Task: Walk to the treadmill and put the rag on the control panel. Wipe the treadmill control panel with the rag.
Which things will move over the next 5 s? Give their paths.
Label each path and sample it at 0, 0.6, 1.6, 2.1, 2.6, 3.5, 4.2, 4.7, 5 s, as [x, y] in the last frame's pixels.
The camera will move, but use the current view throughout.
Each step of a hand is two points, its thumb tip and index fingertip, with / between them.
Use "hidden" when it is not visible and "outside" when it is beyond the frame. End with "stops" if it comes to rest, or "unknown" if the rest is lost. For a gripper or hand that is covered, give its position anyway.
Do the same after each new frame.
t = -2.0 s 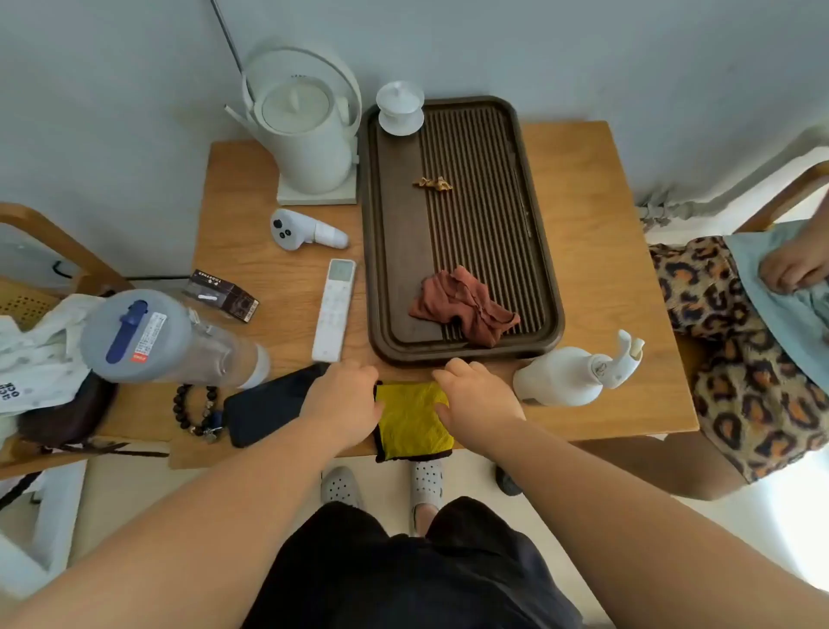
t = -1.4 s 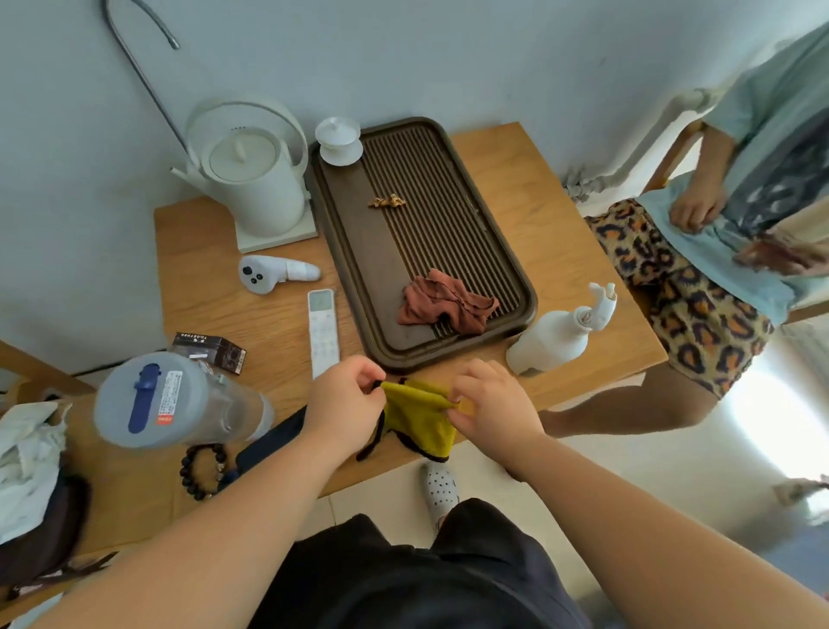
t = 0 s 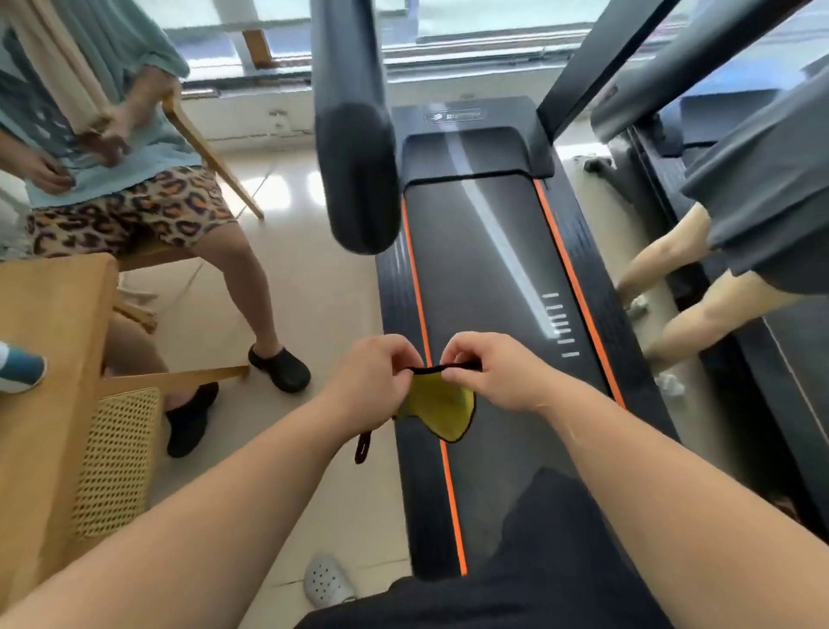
yellow rag with black trim: [438, 402] [710, 158] outside outside outside outside outside outside outside
left hand: [404, 369]/[423, 371] [651, 125]/[665, 132] outside outside outside outside outside outside outside
right hand: [442, 375]/[443, 372] [743, 151]/[748, 143] outside outside outside outside outside outside outside

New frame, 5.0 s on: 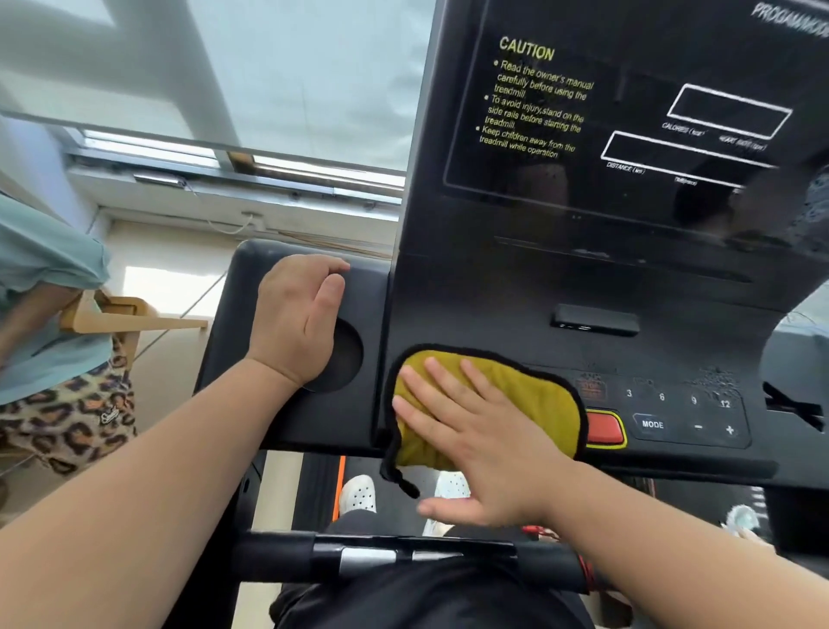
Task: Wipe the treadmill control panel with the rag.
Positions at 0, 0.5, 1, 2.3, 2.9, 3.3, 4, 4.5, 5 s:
yellow rag with black trim: [488, 409] [460, 397] [497, 385] [611, 432] [619, 438] [713, 435] [717, 446] [673, 438] [683, 439]
left hand: [329, 271]/[344, 268] [332, 268]/[344, 260] [361, 288]/[351, 261] [468, 365]/[449, 335] [529, 377]/[494, 354] [528, 380]/[491, 352] [526, 382]/[490, 354] stops
right hand: [418, 497]/[400, 393] [376, 432]/[371, 355] [405, 371]/[451, 294] [557, 429]/[606, 387] [574, 465]/[554, 381] [675, 442]/[653, 360] [672, 446]/[629, 364] [659, 447]/[600, 364] [632, 460]/[592, 371]

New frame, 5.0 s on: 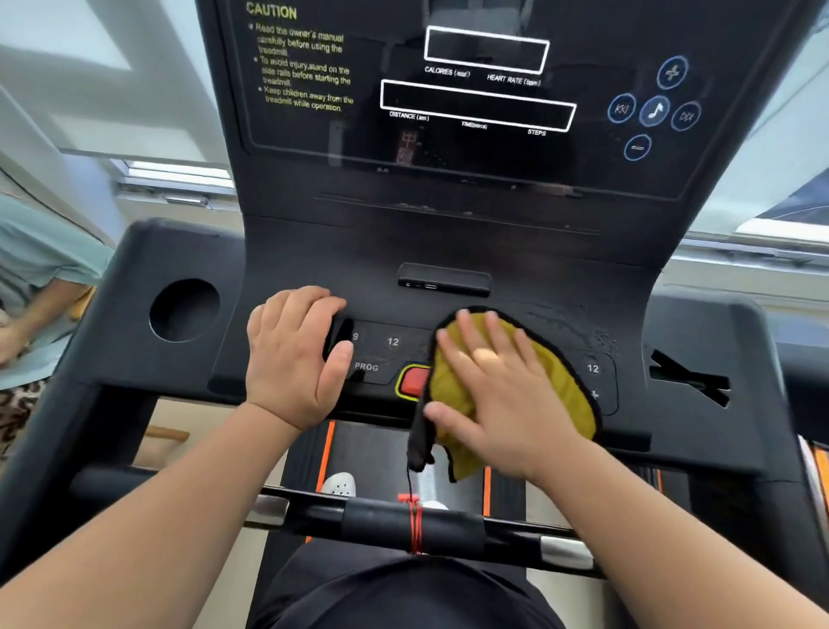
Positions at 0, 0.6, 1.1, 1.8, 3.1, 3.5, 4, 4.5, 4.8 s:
yellow rag with black trim: [508, 392] [551, 378] [579, 360] [573, 362] [535, 333] [566, 352] [376, 350] [320, 329] [320, 324]
left hand: [345, 334]/[337, 313] [399, 316]/[378, 289] [398, 313]/[377, 290] [398, 313]/[377, 290] [388, 309]/[375, 286] [347, 291]/[345, 275] [266, 291]/[269, 274] [211, 277]/[234, 258] [183, 252]/[208, 235]
right hand: [430, 403]/[439, 329] [472, 360]/[486, 297] [503, 331]/[553, 254] [499, 333]/[562, 259] [447, 342]/[485, 268] [486, 363]/[551, 281] [292, 376]/[341, 295] [246, 332]/[297, 254] [256, 330]/[326, 253]

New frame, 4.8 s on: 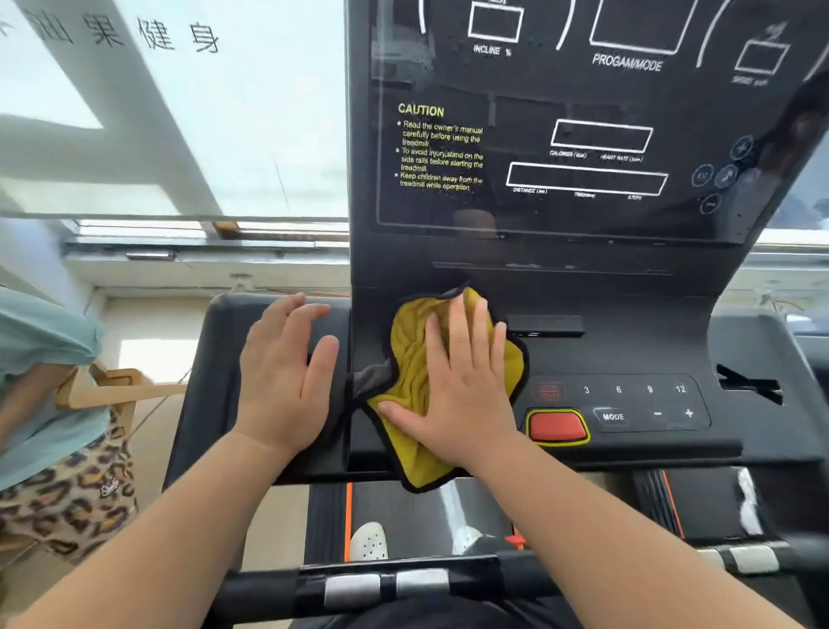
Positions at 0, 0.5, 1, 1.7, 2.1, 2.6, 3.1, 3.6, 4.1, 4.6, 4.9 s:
yellow rag with black trim: [443, 385] [410, 373] [444, 309] [468, 251] [537, 246] [486, 160] [560, 91] [450, 145] outside [451, 190] [502, 134]
left hand: [324, 335]/[323, 311] [326, 259]/[327, 241] [332, 209]/[338, 185] [340, 178]/[373, 192] [354, 114]/[359, 79] [326, 74]/[358, 73] [313, 37]/[362, 34] [277, 53]/[356, 54] [266, 47]/[352, 61] [245, 74]/[350, 103] [267, 78]/[352, 100]
right hand: [381, 400]/[432, 315] [352, 398]/[347, 313] [401, 324]/[438, 235] [395, 277]/[397, 194] [461, 260]/[477, 179] [411, 186]/[401, 93] [477, 122]/[476, 8] [390, 180]/[365, 84] [434, 18]/outside [405, 232]/[372, 145] [445, 175]/[415, 81]

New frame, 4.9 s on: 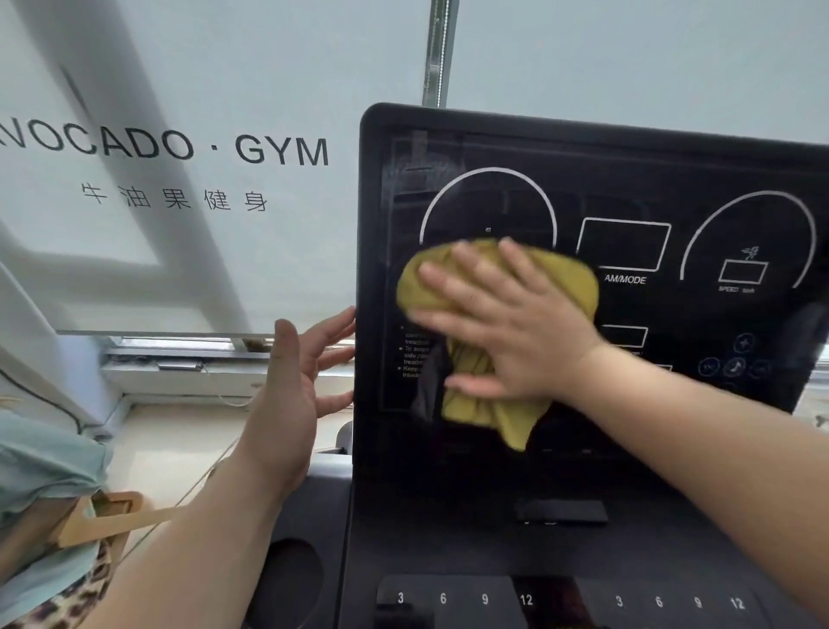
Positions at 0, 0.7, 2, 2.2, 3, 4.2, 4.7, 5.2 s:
yellow rag with black trim: [499, 335] [462, 387] [455, 196] [451, 202] [496, 343] [716, 344] [588, 454] [627, 500]
left hand: [279, 317]/[358, 309] [358, 330]/[354, 302] [321, 361]/[367, 318] [336, 358]/[381, 319] [401, 370]/[352, 316] [508, 447]/[486, 353] [508, 446]/[476, 365] [489, 536]/[478, 446]
right hand: [446, 365]/[416, 291] [406, 413]/[390, 338] [371, 166]/[409, 66] [372, 178]/[376, 92] [432, 349]/[431, 281] [638, 361]/[637, 293] [552, 492]/[518, 428] [580, 536]/[552, 458]

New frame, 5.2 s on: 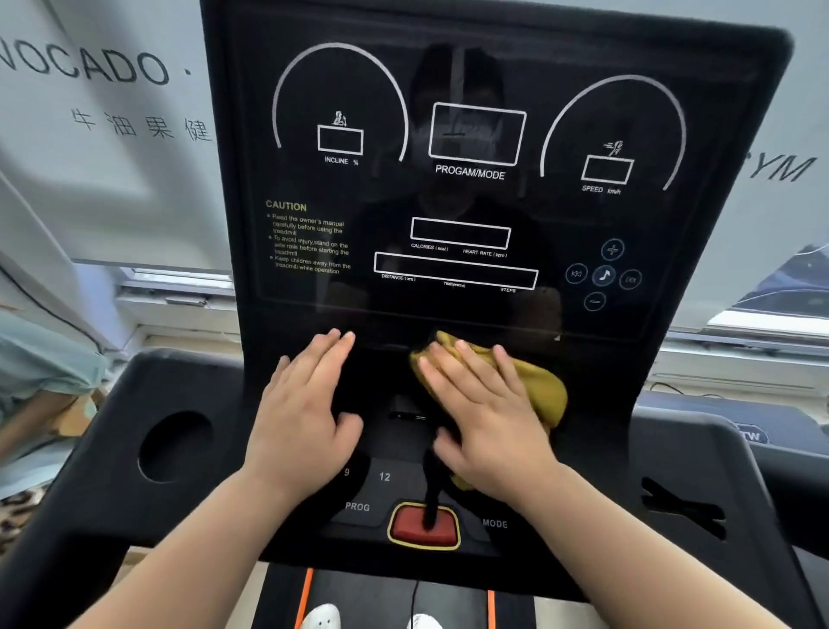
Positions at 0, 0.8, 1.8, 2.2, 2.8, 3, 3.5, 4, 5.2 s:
yellow rag with black trim: [490, 399] [474, 403] [643, 193] [566, 303] [628, 155] [574, 273] [661, 131] [660, 173] [665, 140]
left hand: [345, 414]/[348, 337] [314, 409]/[322, 338] [420, 336]/[427, 253] [437, 301]/[442, 207] [444, 296]/[440, 210] [447, 297]/[441, 211] [435, 298]/[442, 210] [433, 300]/[440, 214] [428, 295]/[435, 218]
right hand: [443, 429]/[425, 357] [409, 408]/[421, 350] [531, 199]/[629, 84] [476, 334]/[494, 236] [513, 176]/[583, 42] [493, 300]/[502, 203] [569, 134]/[643, 6] [587, 165]/[605, 76] [560, 136]/[649, 6]

